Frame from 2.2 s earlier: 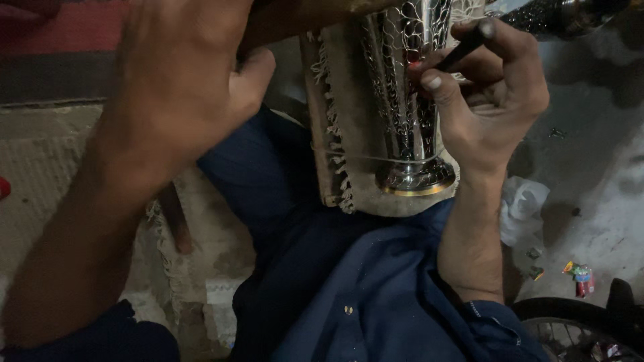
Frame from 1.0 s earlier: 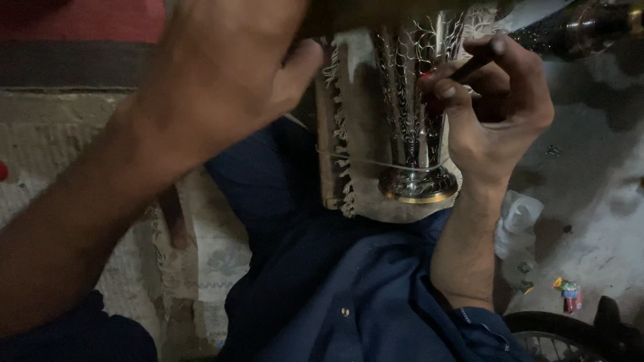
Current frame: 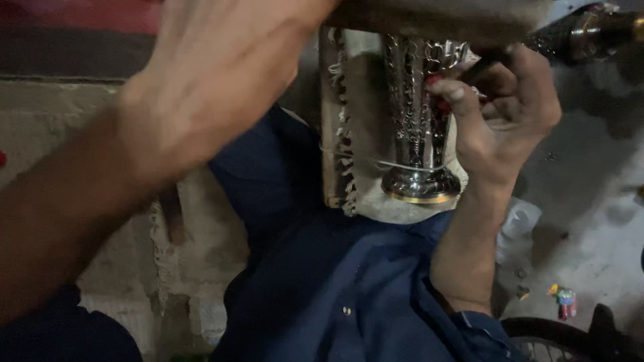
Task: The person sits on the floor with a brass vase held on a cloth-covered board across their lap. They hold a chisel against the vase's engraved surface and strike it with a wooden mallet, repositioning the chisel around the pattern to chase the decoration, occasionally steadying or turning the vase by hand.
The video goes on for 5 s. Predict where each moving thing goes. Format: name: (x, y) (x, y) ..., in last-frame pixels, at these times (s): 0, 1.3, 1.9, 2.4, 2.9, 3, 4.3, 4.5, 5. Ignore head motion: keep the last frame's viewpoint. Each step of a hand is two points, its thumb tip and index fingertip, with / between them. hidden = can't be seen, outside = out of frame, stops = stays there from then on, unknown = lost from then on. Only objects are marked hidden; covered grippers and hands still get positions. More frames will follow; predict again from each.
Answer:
wooden mallet stick: (367, 14) (304, 55) (307, 46) (339, 46) (323, 41) (339, 44) (313, 46) (284, 76) (301, 82)
dark metal chisel: (473, 72) (457, 79) (466, 80) (463, 81) (467, 79) (466, 79) (488, 74) (484, 77) (458, 84)
left hand: (294, 6)/(314, 0) (271, 67)/(292, 28) (294, 67)/(301, 15) (283, 62)/(304, 33) (281, 60)/(295, 46) (285, 59)/(299, 42) (282, 83)/(279, 38) (312, 114)/(285, 48) (313, 117)/(299, 66)
right hand: (456, 79)/(490, 56) (449, 88)/(463, 57) (444, 91)/(481, 61) (441, 90)/(473, 60) (448, 86)/(477, 62) (447, 87)/(475, 65) (472, 86)/(498, 55) (468, 91)/(484, 57) (447, 97)/(465, 66)

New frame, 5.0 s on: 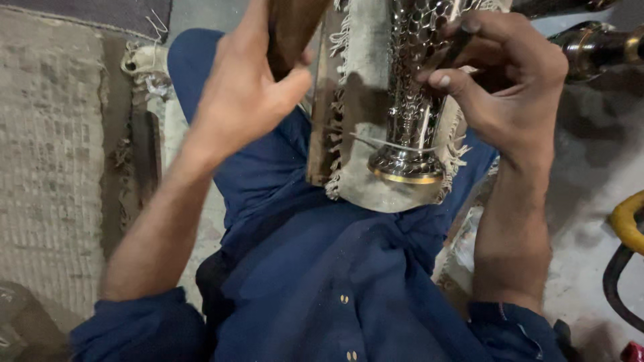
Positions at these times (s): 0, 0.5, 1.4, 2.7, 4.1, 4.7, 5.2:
wooden mallet stick: (294, 22) (301, 16) outside (308, 7) (331, 44) (329, 28) (353, 30)
left hand: (302, 66)/(294, 1) (269, 45)/outside (271, 41)/outside (322, 61)/outside (306, 93)/(317, 21) (304, 64)/outside (290, 60)/outside
right hand: (440, 69)/(462, 34) (435, 68)/(456, 25) (438, 67)/(455, 28) (438, 70)/(454, 28) (446, 84)/(463, 44) stops

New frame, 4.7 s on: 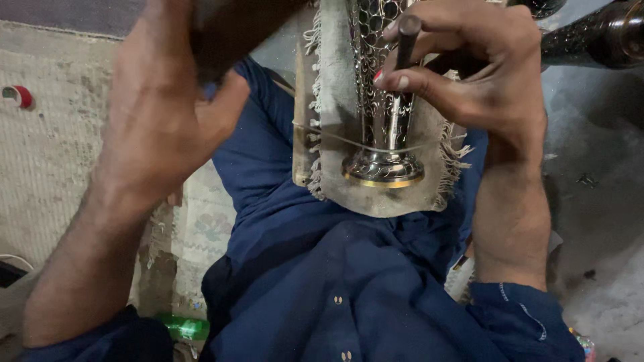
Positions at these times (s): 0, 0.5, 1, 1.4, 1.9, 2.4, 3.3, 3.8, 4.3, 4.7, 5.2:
wooden mallet stick: (236, 25) (272, 25) (264, 6) (269, 16) (271, 6) (255, 47) (156, 6) outside outside outside outside
dark metal chisel: (404, 54) (405, 54) (407, 51) (408, 54) (414, 53) (391, 76) (466, 37) (448, 44) (445, 44) (442, 44) (441, 41)
left hand: (229, 63)/outside (218, 61)/outside (209, 62)/outside (208, 42)/outside (206, 51)/outside (228, 63)/outside (287, 75)/(262, 22) outside outside outside outside
right hand: (396, 76)/(404, 29) (397, 73)/(408, 23) (399, 76)/(404, 34) (400, 77)/(408, 46) (408, 77)/(421, 27) (400, 94)/(386, 56) (440, 49)/(477, 14) (421, 54)/(465, 26) (425, 52)/(468, 20) (423, 50)/(464, 20) (421, 53)/(456, 18)

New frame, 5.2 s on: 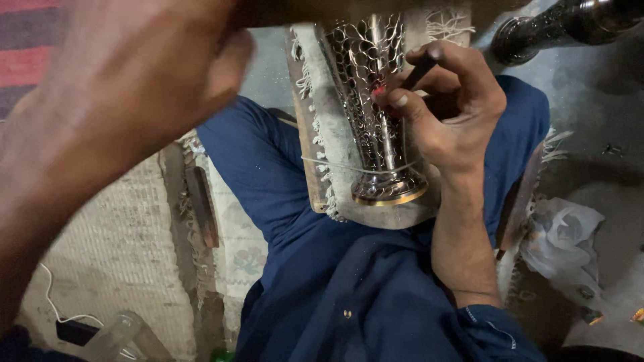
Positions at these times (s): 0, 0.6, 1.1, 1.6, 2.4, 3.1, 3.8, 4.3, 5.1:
wooden mallet stick: (282, 10) outside outside outside outside (283, 117) (257, 139) (260, 112) outside
dark metal chisel: (416, 75) (412, 77) (414, 75) (421, 66) (482, 36) (472, 80) (485, 59) (394, 60) (381, 70)
engraved metal vase with gold bands: (366, 74) (366, 74) (366, 74) (366, 74) (366, 74) (366, 74) (357, 53) (340, 66) (340, 66)
left hand: (220, 16)/outside (228, 17)/outside (238, 25)/outside outside (201, 39)/outside (275, 156)/(268, 105) (416, 198)/(433, 192) (284, 143)/(268, 110) outside
right hand: (401, 88)/(424, 56) (398, 89)/(418, 52) (400, 90)/(419, 50) (405, 85)/(421, 43) (470, 46)/(486, 17) (458, 87)/(477, 57) (464, 68)/(501, 32) (376, 72)/(398, 45) (371, 79)/(384, 52)

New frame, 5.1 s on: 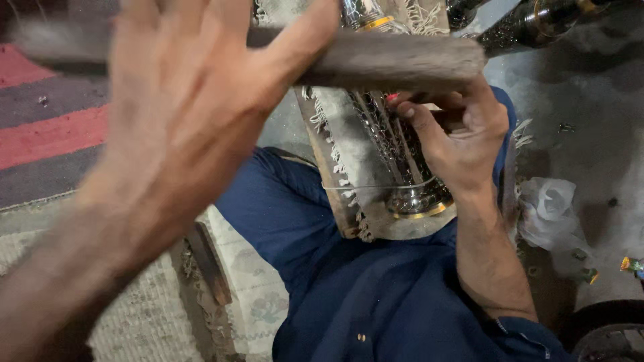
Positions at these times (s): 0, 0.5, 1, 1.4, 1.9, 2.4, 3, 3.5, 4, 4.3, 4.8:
wooden mallet stick: (292, 58) (309, 57) (304, 55) (310, 47) (309, 26) (295, 10) (294, 30) (244, 120) (273, 106) (279, 87) (285, 68)
dark metal chisel: (423, 95) (428, 90) (425, 92) (424, 90) (425, 90) (424, 89) (428, 87) (431, 64) (408, 67) stops
left hand: (259, 64)/(311, 13) (247, 95)/(277, 18) (241, 64)/(287, 25) (256, 59)/(297, 7) (262, 47)/outside (242, 44)/outside (243, 50)/(284, 0) (316, 146)/(297, 112) (293, 161)/(269, 120) (269, 142)/(252, 83) (257, 113)/(272, 37)
right hand: (411, 104)/(425, 80) (412, 96)/(438, 70) (411, 99)/(437, 71) (413, 97)/(434, 70) (412, 98)/(429, 76) (410, 99)/(427, 77) (416, 95)/(437, 65) (418, 83)/(430, 53) (402, 82)/(406, 50) (401, 88)/(408, 48) (401, 87)/(407, 51)

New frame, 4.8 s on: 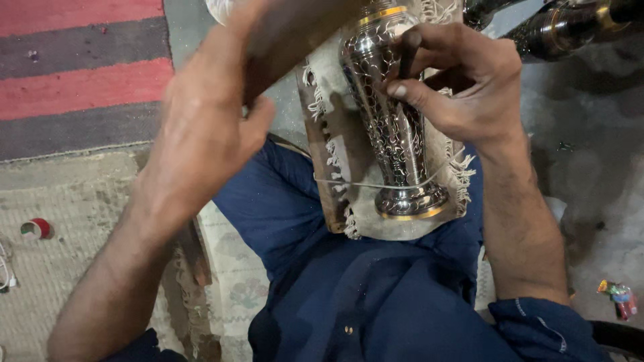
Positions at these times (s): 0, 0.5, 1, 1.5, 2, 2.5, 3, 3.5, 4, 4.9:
wooden mallet stick: (277, 45) (286, 46) (247, 30) (292, 34) (287, 37) (293, 43) (234, 57) (279, 53) (314, 23) (310, 10)
dark metal chisel: (406, 62) (405, 66) (406, 66) (407, 67) (411, 56) (400, 61) (437, 54) (423, 74) (419, 70) (417, 70)
left hand: (246, 92)/(266, 10) (232, 80)/(264, 13) (238, 73)/outside (244, 63)/outside (240, 78)/outside (239, 80)/outside (264, 113)/(240, 41) (302, 118)/(288, 68) (269, 78)/outside (260, 61)/outside
right hand: (400, 83)/(410, 46) (399, 84)/(406, 46) (401, 83)/(406, 53) (405, 84)/(408, 47) (406, 73)/(405, 36) (399, 76)/(401, 37) (419, 73)/(428, 35) (409, 88)/(428, 48) (409, 89)/(429, 46) (407, 91)/(422, 45)

